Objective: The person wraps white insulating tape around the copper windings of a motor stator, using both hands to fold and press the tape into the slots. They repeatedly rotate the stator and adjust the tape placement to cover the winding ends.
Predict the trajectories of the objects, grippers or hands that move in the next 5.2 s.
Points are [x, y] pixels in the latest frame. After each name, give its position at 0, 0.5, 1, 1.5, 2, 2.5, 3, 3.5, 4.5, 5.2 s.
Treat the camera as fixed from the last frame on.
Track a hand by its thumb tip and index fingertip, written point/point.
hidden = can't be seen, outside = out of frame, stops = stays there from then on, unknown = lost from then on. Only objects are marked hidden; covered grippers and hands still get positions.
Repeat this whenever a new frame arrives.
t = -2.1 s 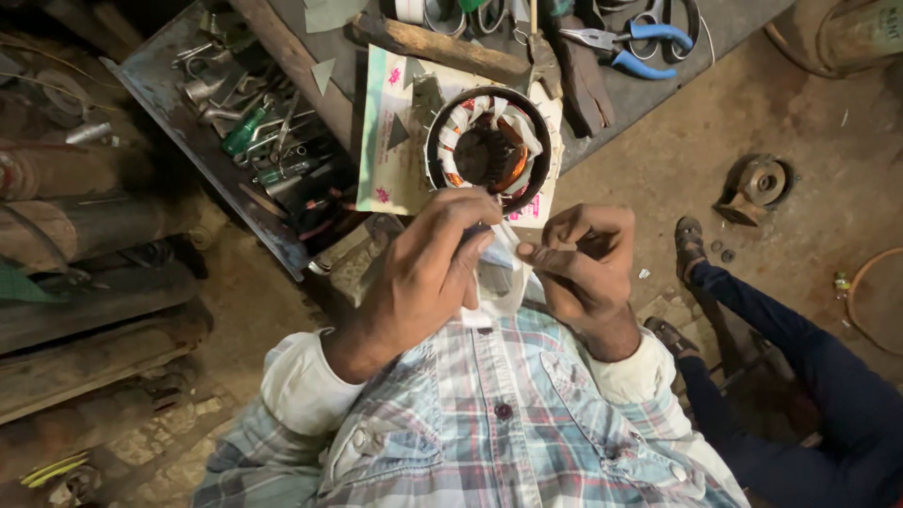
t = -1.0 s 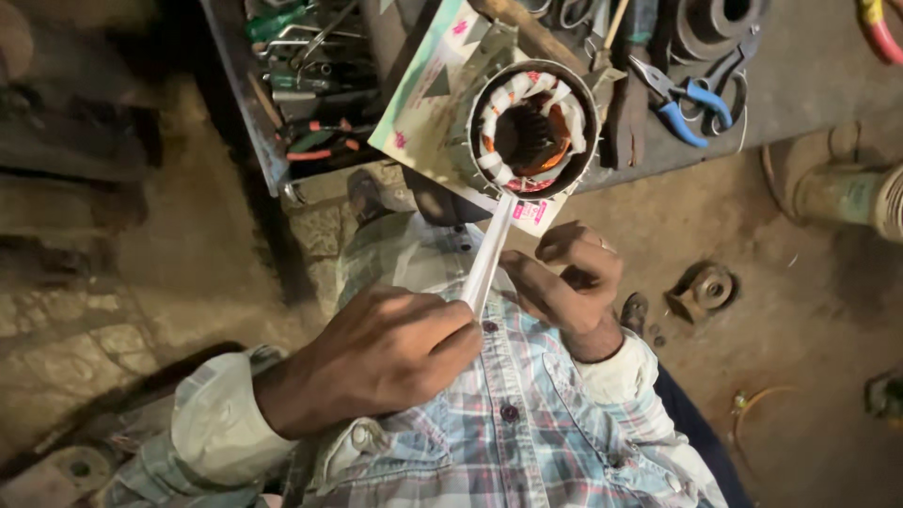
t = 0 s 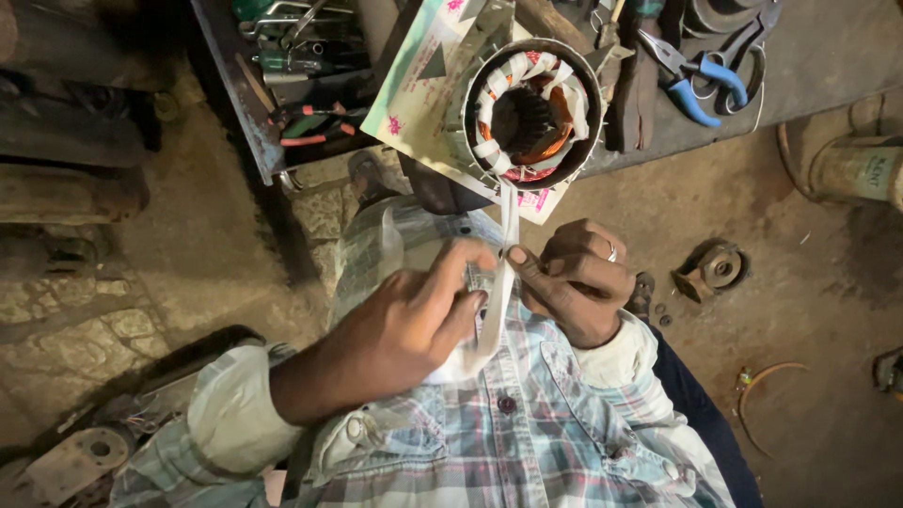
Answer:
motor stator with copper windings: [528, 113] [528, 113] [528, 113] [528, 113] [528, 113] [528, 113] [528, 113] [528, 113] [519, 122] [496, 100]
white insulating tape strip: [499, 282] [522, 249] [527, 254] [521, 260] [522, 257] [509, 258] [507, 261] [504, 256] [521, 205] [510, 164]
left hand: [481, 306]/[487, 265] [494, 228]/[510, 204] [523, 220]/[519, 197] [498, 208]/[527, 201] [494, 207]/[521, 194] [486, 209]/[505, 190] [505, 204]/[519, 185] [499, 197]/[502, 191] [501, 191]/[512, 167] [487, 155]/[495, 135]
right hand: [507, 262]/[516, 258] [536, 239]/[543, 250] [543, 242]/[552, 254] [534, 244]/[550, 260] [535, 241]/[551, 258] [519, 249]/[534, 261] [518, 249]/[530, 260] [519, 244]/[534, 252] [546, 184]/[547, 175] [529, 150]/[536, 141]

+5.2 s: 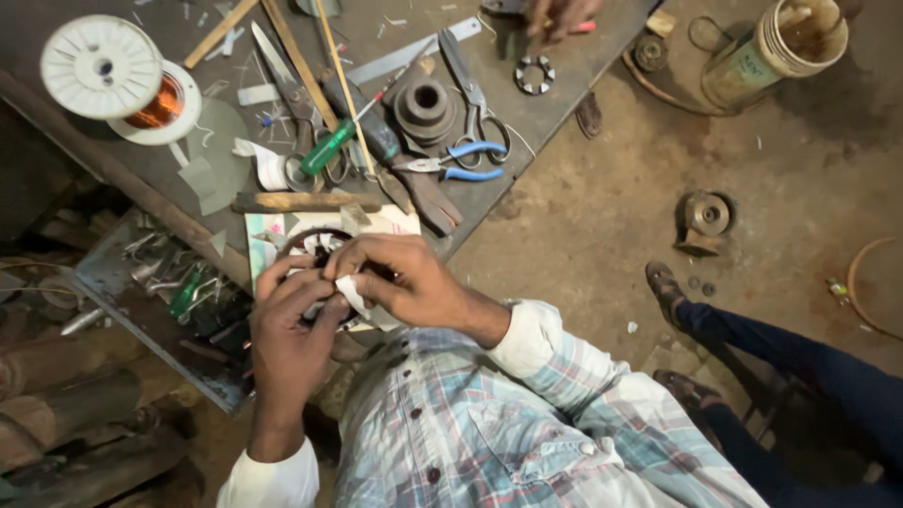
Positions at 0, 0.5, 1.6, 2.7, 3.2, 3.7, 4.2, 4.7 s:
motor stator with copper windings: [319, 268] [332, 263] [356, 259] [351, 255] [345, 253] [341, 262] stops
white insulating tape strip: [357, 298] [391, 368] [463, 313] [407, 280] [402, 263] [408, 237] [406, 240] [399, 229]
left hand: [344, 301]/[336, 287] [347, 278]/[347, 271] [370, 273]/[366, 266] [364, 280]/[356, 263] [378, 293]/[370, 275] [370, 333]/[365, 330] [366, 343]/[363, 335] [372, 332]/[363, 337]
right hand: [359, 283]/[356, 276] [387, 382]/[391, 353] [702, 389]/[687, 359] [439, 258]/[418, 245] [418, 237]/[426, 234] [449, 255]/[426, 231] [425, 286]/[402, 264] [411, 293]/[383, 279]

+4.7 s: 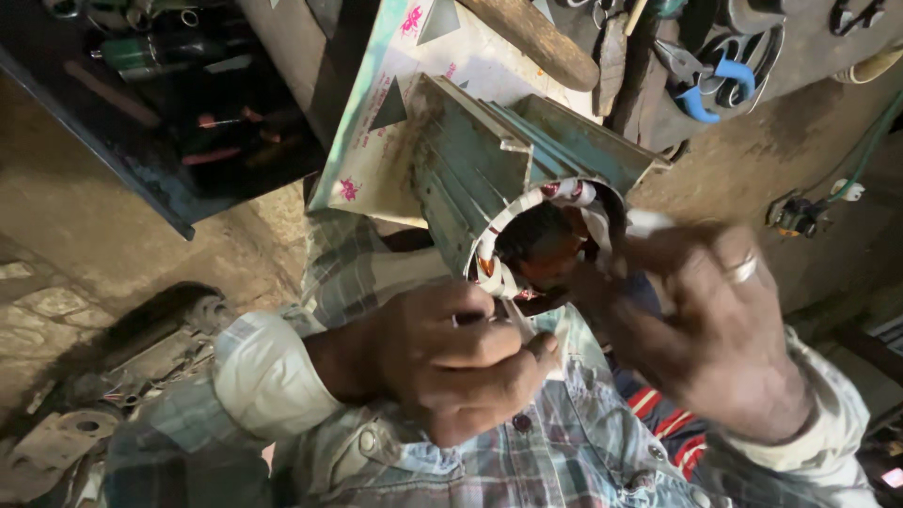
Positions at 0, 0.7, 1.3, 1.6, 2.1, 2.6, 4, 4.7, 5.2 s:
motor stator with copper windings: [525, 214] [516, 205] [516, 198] [532, 216] [538, 221] [534, 219] [516, 209] stops
white insulating tape strip: [642, 226] [563, 291] [555, 278] [559, 273] [561, 300] [616, 283] [668, 253] [654, 261] [667, 264]
left hand: [544, 357]/[536, 365] [524, 285]/[541, 268] [538, 261]/[535, 254] [536, 259]/[535, 250] [535, 252]/[544, 253] [532, 253]/[544, 250] [532, 322]/[532, 375] [530, 330]/[535, 385] [521, 331]/[527, 376]
right hand: [578, 292]/[564, 265] [542, 233]/[526, 221] [555, 225]/[533, 212] [541, 230]/[531, 198] [596, 229]/[584, 211] [684, 292]/[661, 280] [629, 297]/[636, 268] [610, 303]/[614, 267] [607, 327]/[616, 308]

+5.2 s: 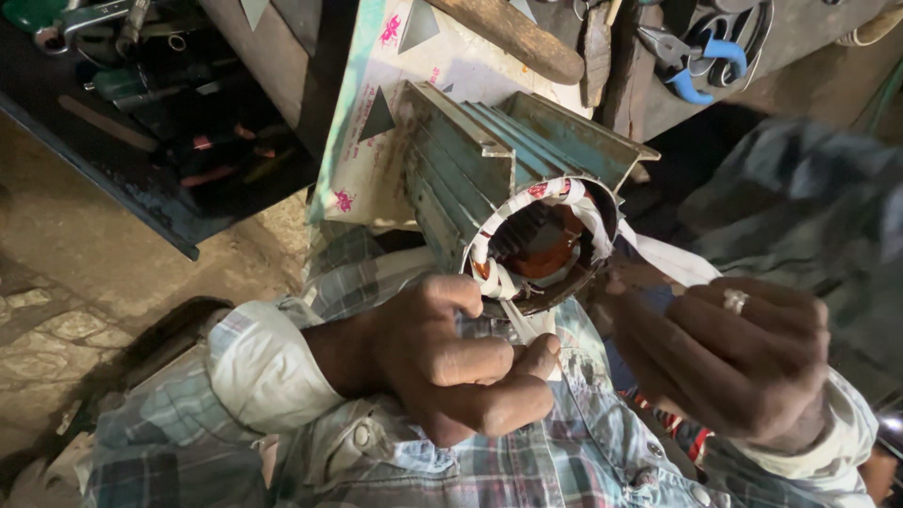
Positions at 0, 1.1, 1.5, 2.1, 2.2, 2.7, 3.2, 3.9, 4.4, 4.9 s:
white insulating tape strip: [666, 258] [540, 333] [541, 336] [539, 333] [539, 333] [535, 326] [537, 325] [614, 201] [514, 333] [512, 331]
left hand: [527, 332]/[535, 376] [524, 322]/[543, 334] [525, 324]/[542, 336] [532, 313]/[540, 328] [536, 313]/[541, 327] [526, 311]/[539, 322] [522, 303]/[531, 310] [510, 306]/[523, 315] [501, 343]/[528, 322] [508, 336]/[527, 328]
right hand: [611, 323]/[619, 304] [553, 238]/[540, 208] [555, 223]/[513, 219] [517, 232]/[518, 231] [502, 233]/[512, 234] [533, 215]/[510, 228] [562, 241]/[557, 226] [569, 296]/[539, 271] [550, 233]/[520, 215] [517, 226]/[507, 225]

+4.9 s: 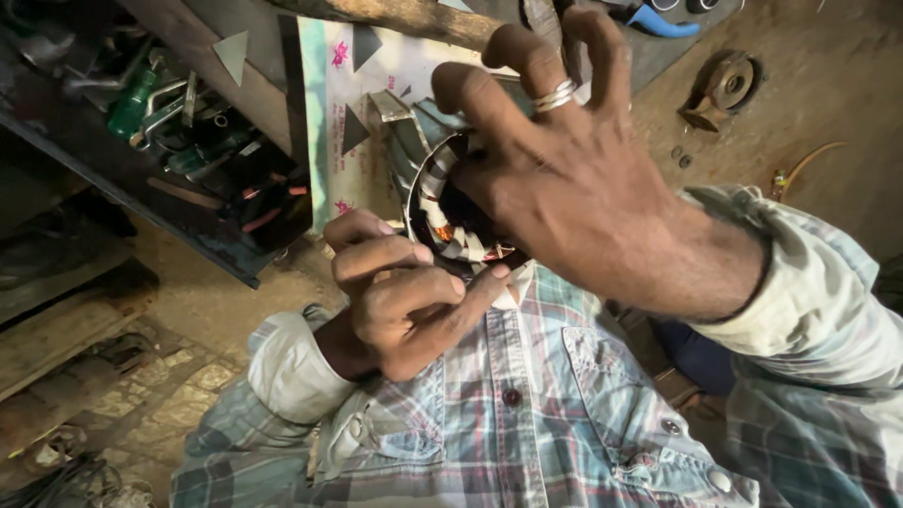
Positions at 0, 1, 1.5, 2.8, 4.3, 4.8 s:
motor stator with copper windings: [459, 186] [476, 173] [473, 173] [473, 177] [455, 170] [455, 170]
white insulating tape strip: [508, 294] [590, 140] [578, 138] [632, 209] [611, 210] [612, 198]
left hand: [503, 299]/[509, 282] [498, 263]/[502, 253] [497, 258]/[506, 249] [512, 243]/[517, 234] [487, 312]/[503, 326] [486, 313]/[506, 322]
right hand: [498, 193]/[491, 196] [535, 201]/[509, 183] [533, 210]/[526, 181] [662, 276]/[676, 271] [590, 266]/[581, 245] [568, 272]/[568, 247]

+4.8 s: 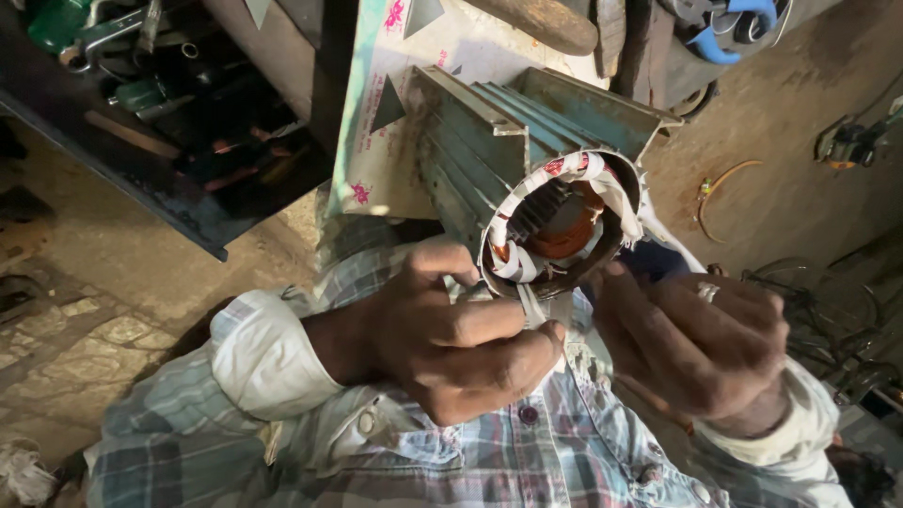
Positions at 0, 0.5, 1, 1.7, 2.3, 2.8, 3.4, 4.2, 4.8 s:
motor stator with copper windings: [536, 190] [536, 190] [536, 190] [536, 190] [564, 223] [555, 219] [564, 235] [577, 230] [591, 229]
white insulating tape strip: [666, 237] [529, 303] [527, 303] [556, 312] [636, 201] [615, 187] [781, 281] [573, 198] [610, 194]
left hand: [519, 336]/[546, 352] [528, 342]/[545, 355] [538, 330]/[538, 349] [530, 311]/[545, 307] [569, 246]/[540, 233] [567, 208]/[541, 201] [578, 244]/[547, 228] [578, 213]/[544, 204] [608, 216]/[565, 204]
right hand: [595, 296]/[603, 274] [569, 238]/[555, 233] [555, 197]/[543, 215] [572, 276]/[564, 247] [607, 309]/[645, 266] [707, 327]/[693, 325] [771, 307]/[824, 284] [628, 204]/[660, 138] [628, 230]/[654, 195]

